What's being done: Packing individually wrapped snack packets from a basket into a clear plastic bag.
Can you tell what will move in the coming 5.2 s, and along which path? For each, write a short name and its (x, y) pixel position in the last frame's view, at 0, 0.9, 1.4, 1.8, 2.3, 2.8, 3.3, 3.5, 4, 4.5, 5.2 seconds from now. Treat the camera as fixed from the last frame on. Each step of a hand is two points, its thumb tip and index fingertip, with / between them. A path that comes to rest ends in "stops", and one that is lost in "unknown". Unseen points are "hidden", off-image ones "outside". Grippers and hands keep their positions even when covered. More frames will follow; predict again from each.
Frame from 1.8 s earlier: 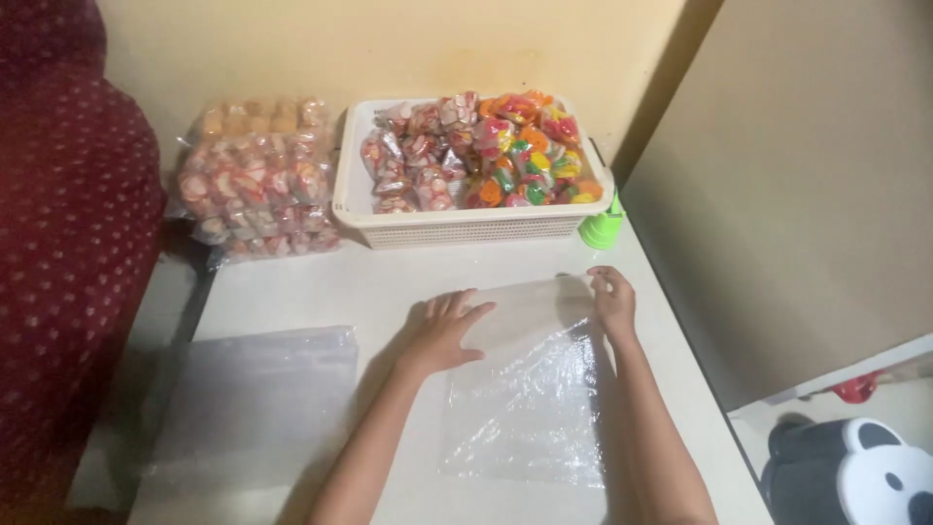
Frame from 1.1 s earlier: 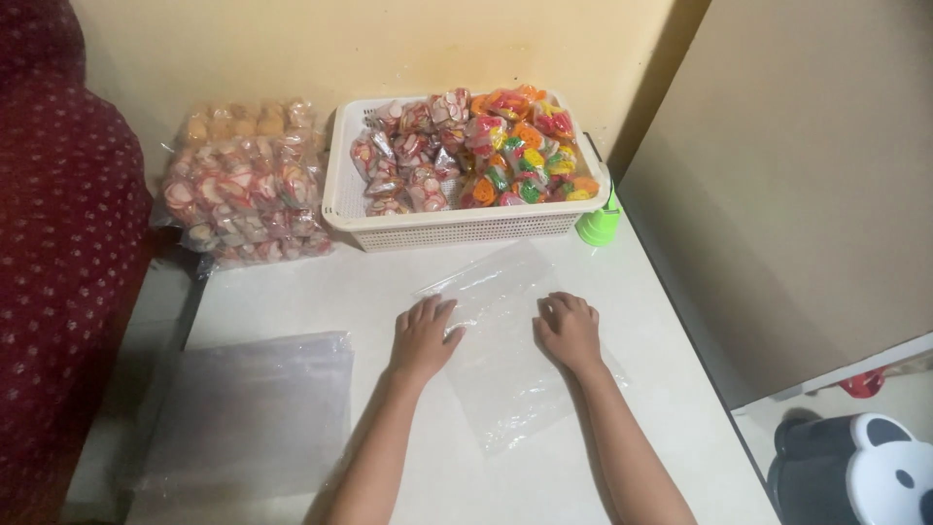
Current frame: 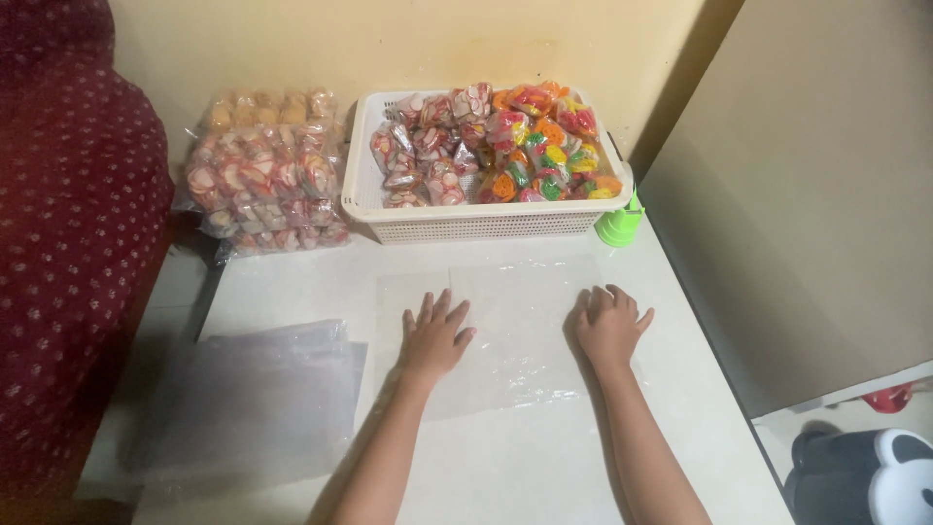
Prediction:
clear plastic bag: (496, 335) (488, 321) (503, 323) (502, 325) (495, 339) (504, 367) (516, 382) (511, 374) (507, 362) (497, 346) (494, 327)
left hand: (473, 329)/(468, 305) (476, 325)/(480, 309) (472, 312)/(487, 297) (465, 312)/(482, 296) (469, 316)/(480, 304) (476, 321)/(493, 300) (495, 333)/(506, 314) (481, 326)/(492, 307) (468, 313)/(478, 294) (476, 316)/(480, 300) (447, 298)/(445, 283)
right hand: (585, 314)/(597, 292) (593, 313)/(591, 303) (609, 305)/(597, 308) (537, 335)/(512, 305) (504, 354)/(494, 331) (471, 401)/(461, 353) (452, 412)/(437, 356) (467, 376)/(462, 362) (521, 348)/(512, 344) (507, 308)/(493, 277) (605, 284)/(594, 271)

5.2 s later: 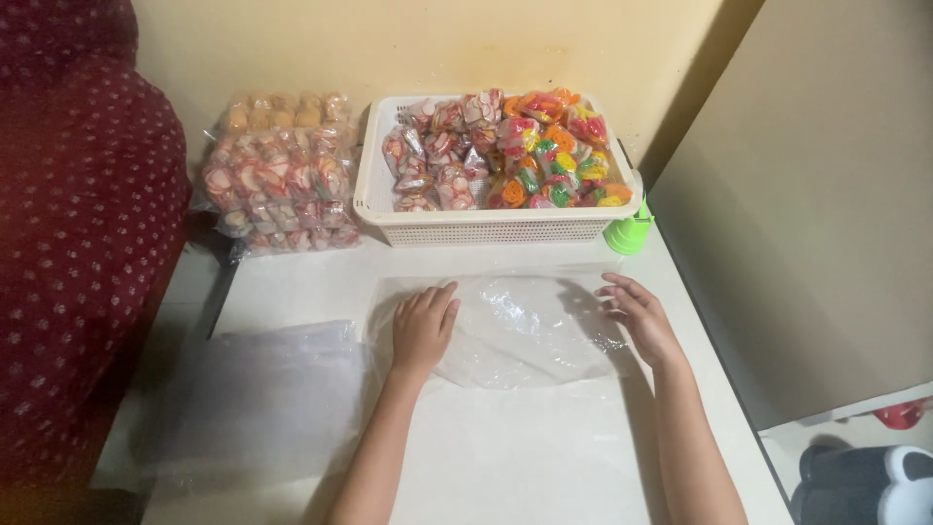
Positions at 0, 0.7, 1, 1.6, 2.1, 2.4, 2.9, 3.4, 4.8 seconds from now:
red and white snack packet: (452, 187) (452, 187) (452, 187) (441, 193) (465, 194) (483, 195) (519, 197) (644, 300) (518, 320)
left hand: (457, 300)/(456, 286) (449, 244)/(457, 239) (454, 185)/(466, 178) (435, 203)/(439, 179) (442, 206)/(442, 206) (443, 201)/(446, 205) (481, 216)/(485, 201) (492, 295)/(494, 284) (485, 285)/(489, 278)
right hand: (615, 290)/(605, 276) (591, 224)/(584, 218) (473, 193)/(470, 186) (443, 236)/(445, 190) (444, 227)/(452, 214) (441, 222)/(449, 209) (503, 199)/(527, 176) (647, 283)/(656, 287) (648, 284)/(644, 274)

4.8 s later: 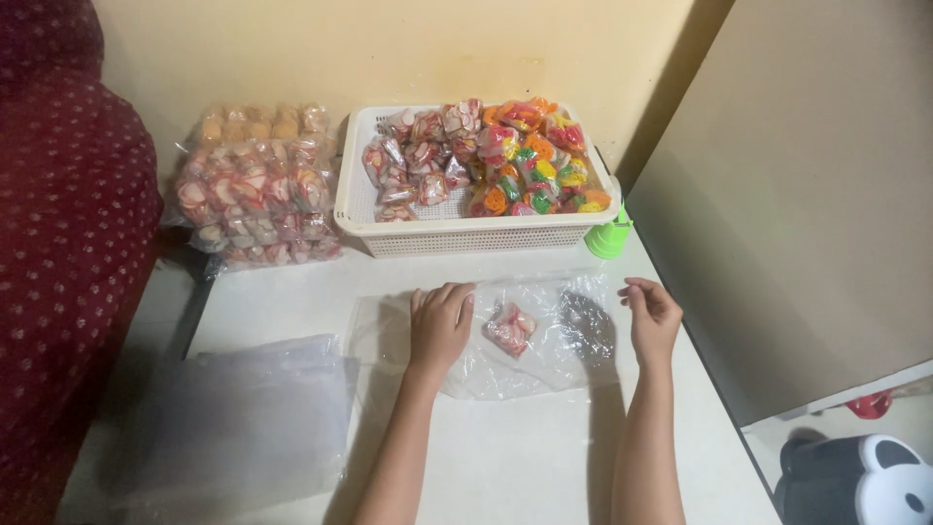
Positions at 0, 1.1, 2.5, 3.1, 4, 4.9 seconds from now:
clear plastic bag: (493, 335) (474, 299) (474, 299) (485, 338) (484, 338) (472, 323)
red and white snack packet: (509, 330) (509, 330) (509, 330) (510, 321) (485, 308) (449, 301)
red and white snack packet: hidden (423, 133) (428, 147) (611, 283) (468, 346) (468, 346)
left hand: (471, 296)/(475, 288) (414, 129)/(419, 136) (425, 139)/(432, 149) (510, 316)/(508, 288) (475, 324)/(478, 303) (439, 239)/(443, 231)
right hand: (632, 289)/(627, 279) (430, 145)/(439, 105) (425, 158)/(428, 146) (592, 285)/(622, 273) (545, 354)/(535, 350) (548, 237)/(547, 231)

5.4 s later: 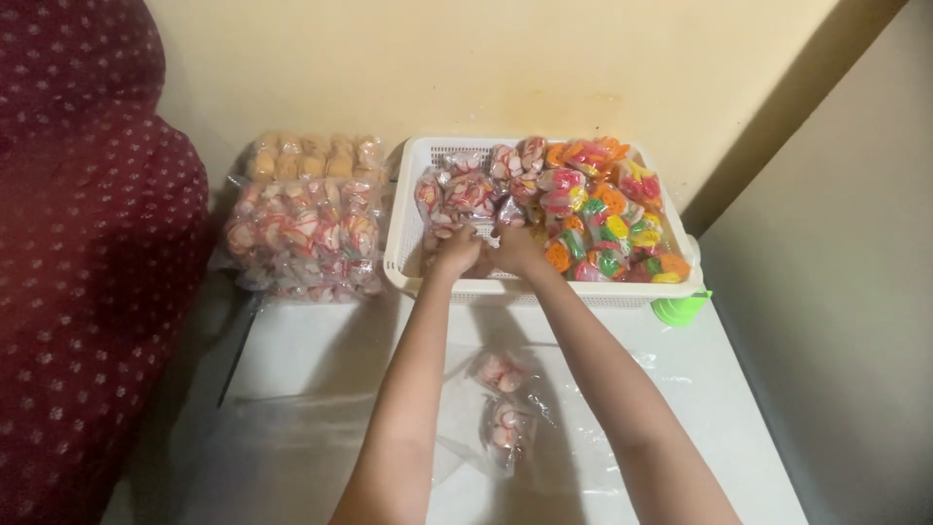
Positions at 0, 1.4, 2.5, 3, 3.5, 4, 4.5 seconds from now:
clear plastic bag: (525, 411) (525, 411) (536, 416) (550, 416) (542, 416) stops
red and white snack packet: (485, 248) (566, 258) (589, 415) stops
red and white snack packet: (444, 258) (444, 258) (444, 258) (444, 258) (444, 258) (447, 262) (462, 267)
left hand: (483, 237)/(480, 233) (514, 299)/(511, 266) (534, 416)/(541, 383) (527, 415)/(534, 385) (488, 308)/(498, 294) (452, 234)/(442, 243) (464, 238)/(458, 241)
right hand: (484, 246)/(492, 238) (543, 256)/(574, 242) (626, 424)/(611, 407) (693, 398)/(680, 394) (602, 336)/(600, 324) (436, 266)/(445, 256) (454, 269)/(471, 264)

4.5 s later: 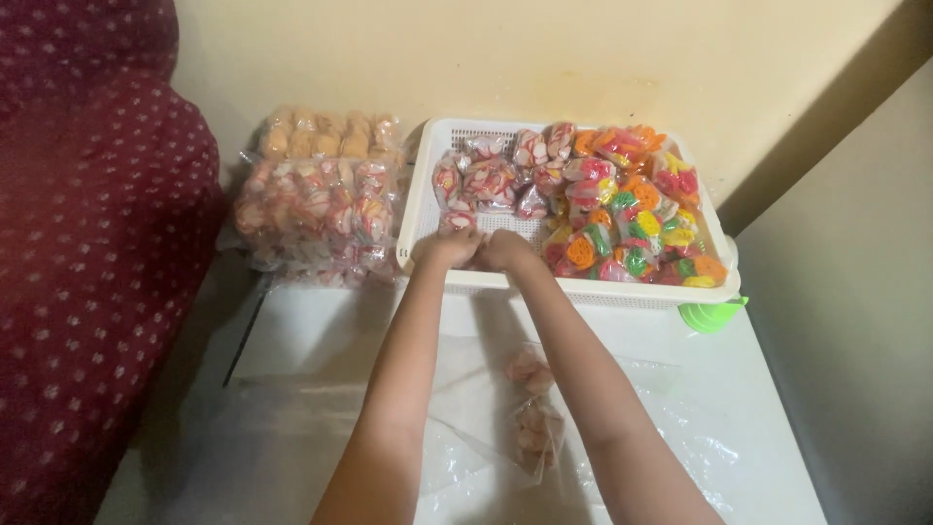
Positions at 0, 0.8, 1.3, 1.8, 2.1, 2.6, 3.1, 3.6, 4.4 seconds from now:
clear plastic bag: (554, 423) (557, 408) (550, 398) (552, 395) (551, 395) (546, 403) stops
red and white snack packet: (531, 369) (526, 360) (528, 359) (506, 351) (503, 356) (508, 365) (508, 365) (508, 365) hidden
red and white snack packet: (604, 430) (604, 430) (604, 430) (566, 376) (555, 368) stops
red and white snack packet: (475, 258) (773, 419) (656, 458) (565, 424) stops
red and white snack packet: (458, 222) (458, 222) (458, 222) (458, 222) (458, 222) (458, 222) (459, 221) (479, 258) (620, 323)
left hand: (478, 228)/(472, 230) (564, 424)/(565, 389) (531, 399)/(546, 384) (538, 397)/(551, 387) (530, 391)/(545, 381) (495, 257)/(506, 245) (461, 220)/(455, 207) (469, 239)/(458, 229) (589, 376)/(595, 321)
right hand: (466, 261)/(484, 256) (765, 409)/(808, 416) (659, 459)/(674, 448) (629, 428)/(614, 415) (728, 393)/(723, 385) (573, 272)/(570, 267) (474, 246)/(466, 215) (480, 273)/(488, 251) (601, 331)/(633, 317)

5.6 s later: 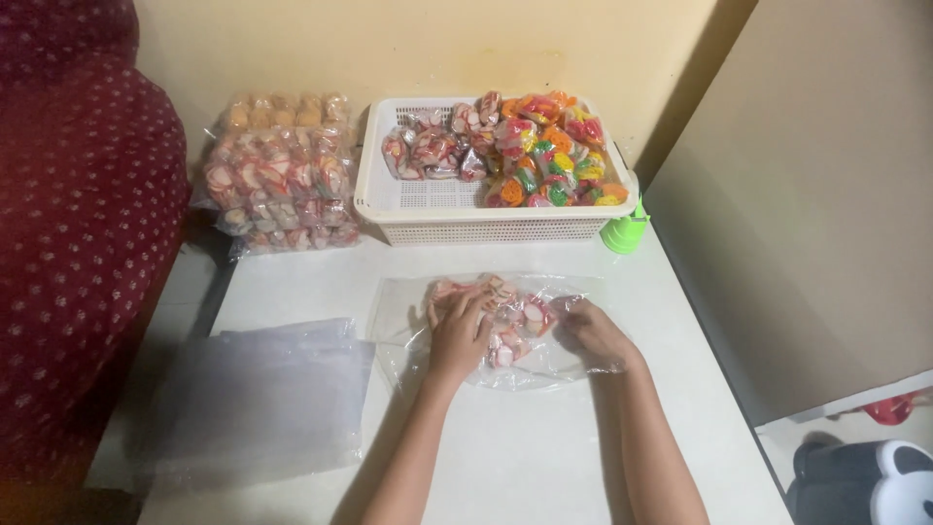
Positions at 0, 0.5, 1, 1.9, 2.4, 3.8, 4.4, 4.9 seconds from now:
clear plastic bag: (499, 332) (496, 331) (496, 331) (551, 388) (550, 381) (537, 374) stops
red and white snack packet: (445, 296) (432, 296) (442, 290) (517, 301) (511, 308) (464, 302) (457, 289) hidden
red and white snack packet: (496, 292) (496, 292) (485, 294) (559, 305) (539, 290) stops
red and white snack packet: (504, 346) (504, 346) (466, 364) (503, 358) (487, 357) stops
red and white snack packet: (535, 315) (526, 324) (494, 332) (547, 371) (571, 336) (556, 337) stops
left hand: (488, 315)/(489, 296) (461, 319)/(450, 297) (454, 315)/(460, 296) (549, 336)/(568, 325) (452, 291)/(438, 264) (440, 285)/(425, 271) (449, 285)/(455, 267) (459, 288)/(475, 282)
right hand: (561, 319)/(552, 312) (535, 316)/(525, 306) (503, 317)/(495, 294) (558, 366)/(590, 347) (526, 354)/(536, 329) (468, 322)/(479, 311) (451, 312)/(460, 282) (452, 312)/(461, 290)

